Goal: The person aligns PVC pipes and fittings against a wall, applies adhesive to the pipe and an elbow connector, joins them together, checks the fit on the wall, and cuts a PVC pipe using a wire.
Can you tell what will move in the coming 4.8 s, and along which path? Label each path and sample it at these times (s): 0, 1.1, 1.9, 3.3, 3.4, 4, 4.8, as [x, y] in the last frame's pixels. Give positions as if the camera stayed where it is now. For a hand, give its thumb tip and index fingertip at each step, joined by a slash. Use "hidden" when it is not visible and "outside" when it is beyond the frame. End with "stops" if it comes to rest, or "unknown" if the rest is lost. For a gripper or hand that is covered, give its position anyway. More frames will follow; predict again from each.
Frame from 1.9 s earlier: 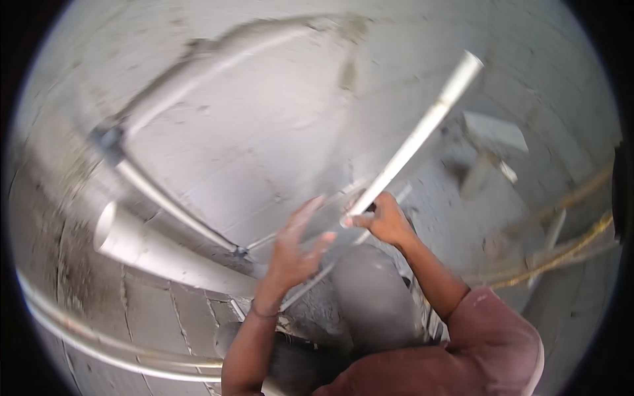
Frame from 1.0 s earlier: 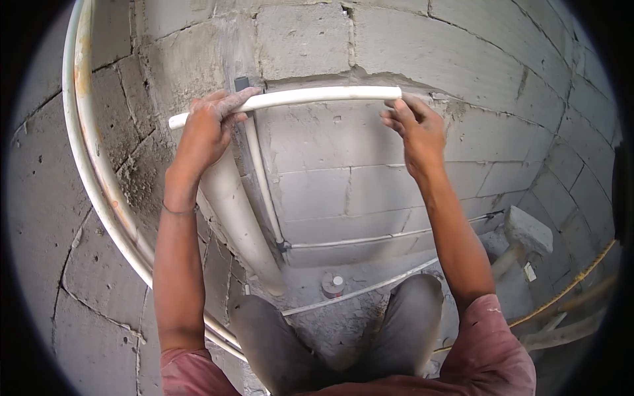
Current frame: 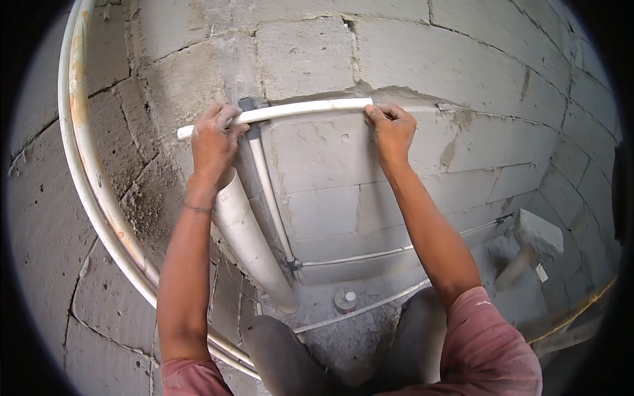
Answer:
short white PVC pipe: [275, 111] [409, 230] [384, 242] [391, 273] [390, 278] [399, 294] [372, 251]
left hand: [245, 127]/[238, 115] [359, 265]/[361, 254] [343, 260]/[343, 246] [366, 287]/[367, 286] [372, 285]/[370, 280] [372, 293]/[368, 285] [379, 258]/[370, 247]
right hand: [371, 109]/[371, 112] [474, 203]/[468, 193] [448, 218]/[442, 217] [427, 250]/[425, 246] [424, 256]/[423, 255] [438, 296]/[436, 297] [461, 320]/[461, 319]

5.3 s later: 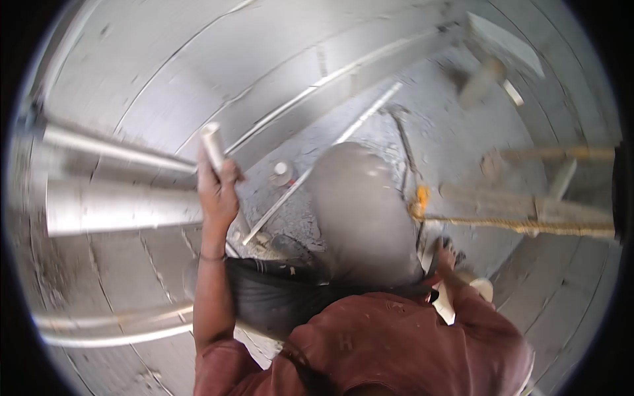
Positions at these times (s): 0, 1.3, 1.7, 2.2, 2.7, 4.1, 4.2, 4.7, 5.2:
short white PVC pipe: [220, 168] [209, 196] [218, 215] [219, 208] [232, 236] [203, 214] [202, 215] [217, 229] [214, 244]
grey PVC elbow fitting: [446, 243] [189, 173] [169, 175] [166, 173] [165, 191] [151, 189] [151, 189] [158, 189] [153, 196]
white glue cap with applicator brush: [281, 168] [281, 168] [281, 168] [277, 167] [276, 140] [211, 155] [208, 163] [204, 143] [239, 120]
left hand: [229, 161]/[207, 136] [213, 173]/[207, 161] [188, 165]/[196, 158] [183, 164]/[194, 154] [180, 176]/[197, 167] [183, 176]/[188, 159] [181, 176]/[191, 156] [174, 168]/[198, 159] [174, 175]/[190, 177]
right hand: [438, 256]/[441, 237] [205, 145]/[214, 168] [285, 174]/[276, 160] [279, 173]/[278, 161] [274, 148]/[276, 141] [213, 173]/[196, 143] [212, 181]/[193, 149] [212, 160]/[184, 135] [239, 142]/[232, 120]

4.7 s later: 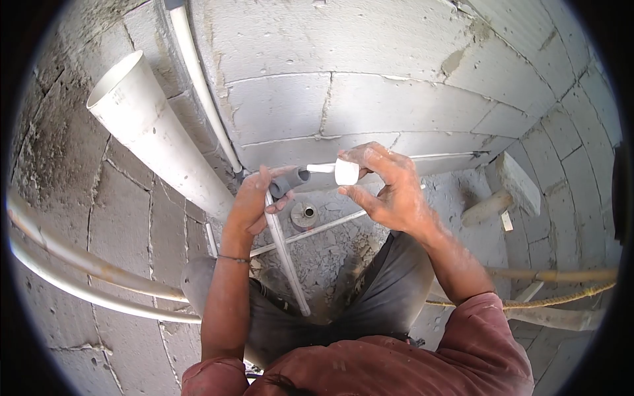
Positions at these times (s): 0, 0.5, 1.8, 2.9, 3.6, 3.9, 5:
short white PVC pipe: [280, 243] [266, 254] [272, 271] [293, 276] [289, 275] stops
grey PVC elbow fitting: [288, 181] [271, 180] [290, 221] [306, 236] [308, 239] stops
white glue cap with applicator brush: [346, 171] [360, 168] [308, 210] [343, 195] [341, 198] [340, 193] [339, 190]
left hand: [276, 166]/[291, 171] [264, 170]/[272, 181] [284, 221]/[287, 225] [296, 228]/[301, 230] [286, 229]/[301, 234] [280, 227]/[302, 238] [271, 228]/[294, 241]
right hand: [348, 189]/[343, 156] [355, 184]/[358, 164] [310, 223]/[306, 207] [339, 211]/[338, 183] [341, 213]/[340, 185] [339, 209]/[339, 181] [335, 205]/[335, 178]

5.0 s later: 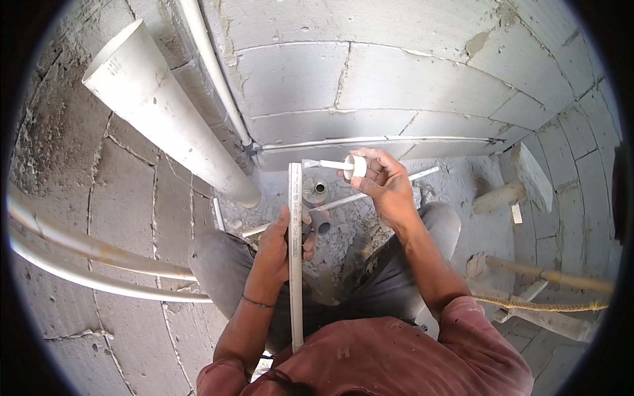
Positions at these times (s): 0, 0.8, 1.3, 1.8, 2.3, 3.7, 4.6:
short white PVC pipe: [295, 255] [292, 258] [286, 254] [290, 257] [292, 260] [290, 255] [282, 252]
grey PVC elbow fitting: [319, 221] [308, 219] [297, 217] [303, 216] [309, 222] [308, 220] [300, 225]
white glue cap with applicator brush: [355, 166] [331, 173] [318, 185] [342, 159] [335, 165] [331, 160] [322, 169]
left hand: [281, 205]/[305, 219] [285, 207]/[296, 217] [281, 210]/[290, 217] [290, 209]/[296, 216] [287, 210]/[304, 217] [269, 206]/[295, 217] [264, 206]/[287, 218]
right hand: [350, 182]/[352, 153] [335, 178]/[332, 166] [319, 193]/[318, 188] [339, 173]/[337, 146] [335, 180]/[333, 152] [329, 173]/[328, 150] [324, 182]/[321, 157]

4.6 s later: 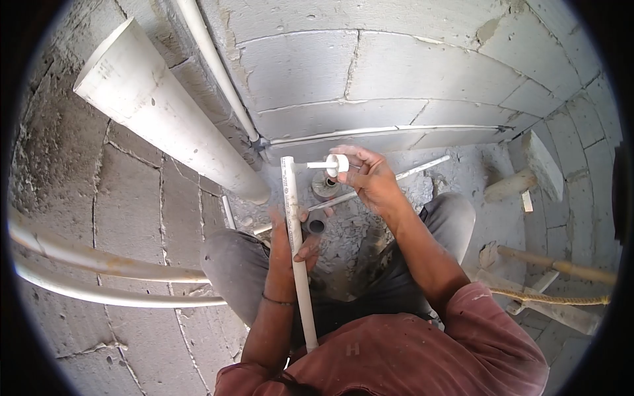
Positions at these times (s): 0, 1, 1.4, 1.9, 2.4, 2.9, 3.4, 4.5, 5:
short white PVC pipe: [297, 252] [284, 261] [288, 260] [282, 252] [289, 274] [328, 309] [319, 308] [315, 318] [327, 309]
grey PVC elbow fitting: [315, 224] [297, 217] [304, 219] [293, 207] [359, 197] [407, 252] [396, 260] [386, 286] [411, 276]
white glue cap with applicator brush: [336, 164] [355, 156] [331, 177] stops
left hand: [276, 205]/[302, 217] [275, 205]/[291, 208] [271, 203]/[291, 211] [265, 198]/[281, 202] [290, 208]/[315, 226] [353, 304]/[343, 293] [350, 304]/[337, 292] [354, 315]/[333, 309] [352, 315]/[338, 301]
right hand: [339, 177]/[334, 151] [351, 166]/[348, 148] [335, 180]/[331, 175] [326, 180]/[322, 161] [357, 209]/[351, 181] [410, 243]/[407, 247] [394, 256]/[395, 252] [387, 281]/[385, 278] [412, 268]/[407, 268]

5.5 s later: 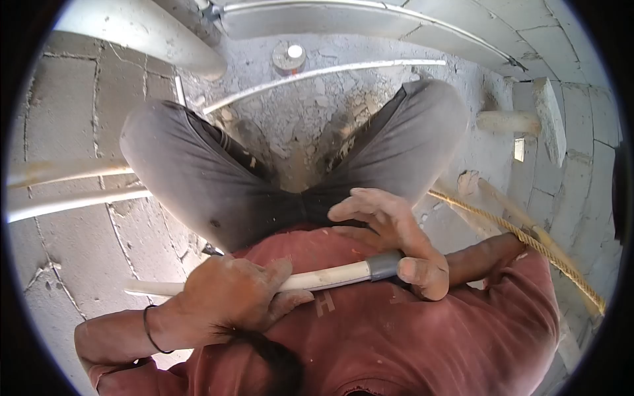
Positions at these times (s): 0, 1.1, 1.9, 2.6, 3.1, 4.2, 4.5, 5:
short white PVC pipe: [253, 286] [198, 126] [297, 43] outside hidden hidden hidden hidden
grey PVC elbow fitting: [387, 265] outside outside hidden hidden hidden hidden hidden
left hand: [301, 298]/[269, 283] [205, 50]/[225, 58] [251, 2]/[271, 12] [265, 2]/outside unknown
right hand: [398, 268]/[357, 189] [339, 17]/[338, 16] [282, 65]/[291, 21] outside unknown

